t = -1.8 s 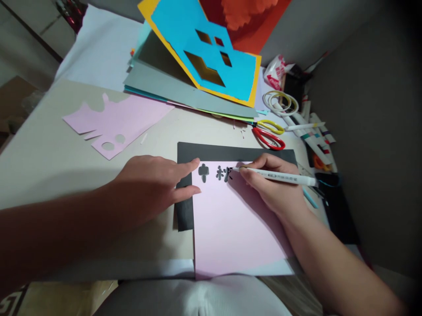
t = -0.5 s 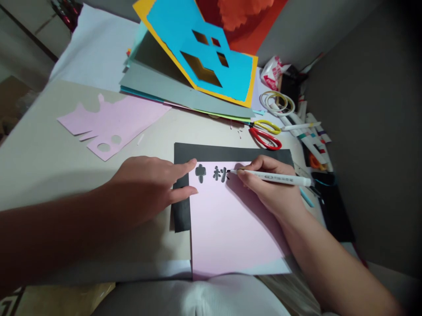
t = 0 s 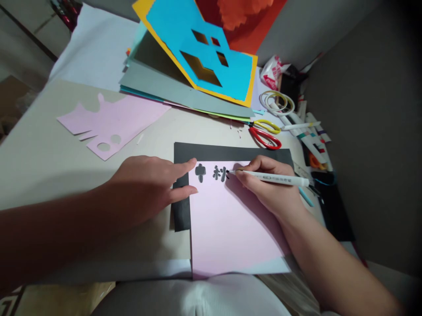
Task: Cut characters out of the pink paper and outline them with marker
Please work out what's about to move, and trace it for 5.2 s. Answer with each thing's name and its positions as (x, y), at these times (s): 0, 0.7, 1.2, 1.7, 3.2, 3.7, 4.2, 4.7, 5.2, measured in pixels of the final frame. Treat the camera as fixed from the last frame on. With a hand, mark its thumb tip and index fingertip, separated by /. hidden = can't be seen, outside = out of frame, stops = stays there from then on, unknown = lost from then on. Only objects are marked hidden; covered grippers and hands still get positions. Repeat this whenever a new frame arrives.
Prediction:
right hand: (236, 173)/(248, 180) (237, 173)/(248, 180) (238, 172)/(248, 179) (237, 171)/(246, 176) (236, 177)/(248, 182) (238, 178)/(250, 183) (239, 179)/(250, 183) stops

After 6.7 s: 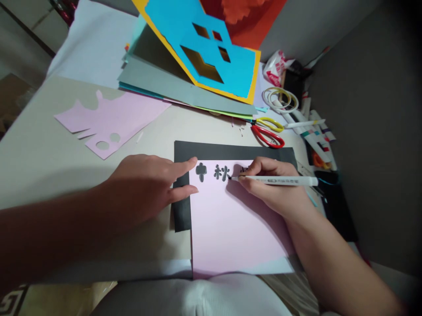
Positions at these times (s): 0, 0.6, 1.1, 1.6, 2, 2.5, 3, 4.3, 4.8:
white marker pen: (274, 180) (276, 180) (277, 178) (277, 176) (277, 171) (274, 173) (270, 171) (296, 179) (403, 136)
pink paper with cut-out characters: (234, 214) (234, 214) (234, 214) (234, 214) (234, 214) (234, 214) (234, 214) (230, 211) (240, 188)
white marker cap: hidden hidden hidden hidden hidden (167, 166) (166, 161) stops
left hand: (190, 184)/(192, 158) (191, 184)/(192, 159) (190, 184)/(192, 159) (191, 185)/(193, 159) (191, 184)/(190, 156) (182, 175)/(187, 146) (173, 170)/(184, 143) (179, 165)/(189, 150) (179, 169)/(184, 166)
right hand: (241, 181)/(252, 184) (241, 181)/(253, 185) (242, 180)/(254, 183) (242, 176)/(255, 180) (244, 168)/(256, 174) (241, 167)/(253, 175) (239, 166)/(249, 173) (270, 167)/(269, 154) (324, 130)/(340, 106)

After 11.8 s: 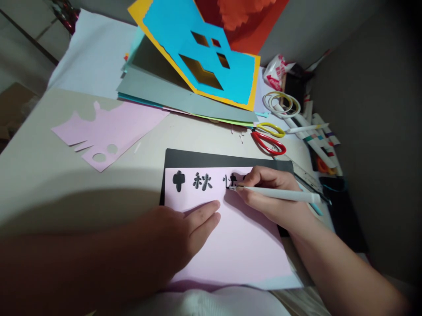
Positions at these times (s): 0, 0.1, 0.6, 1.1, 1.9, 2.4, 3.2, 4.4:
white marker pen: (277, 192) (277, 192) (276, 191) (272, 188) (270, 186) (273, 186) (274, 189) (275, 189)
right hand: (241, 193)/(252, 197) (240, 191)/(253, 198) (238, 186)/(252, 194) (237, 182)/(251, 190) (236, 178)/(248, 185) (237, 178)/(249, 185) (239, 182)/(249, 188) (238, 182)/(250, 189)

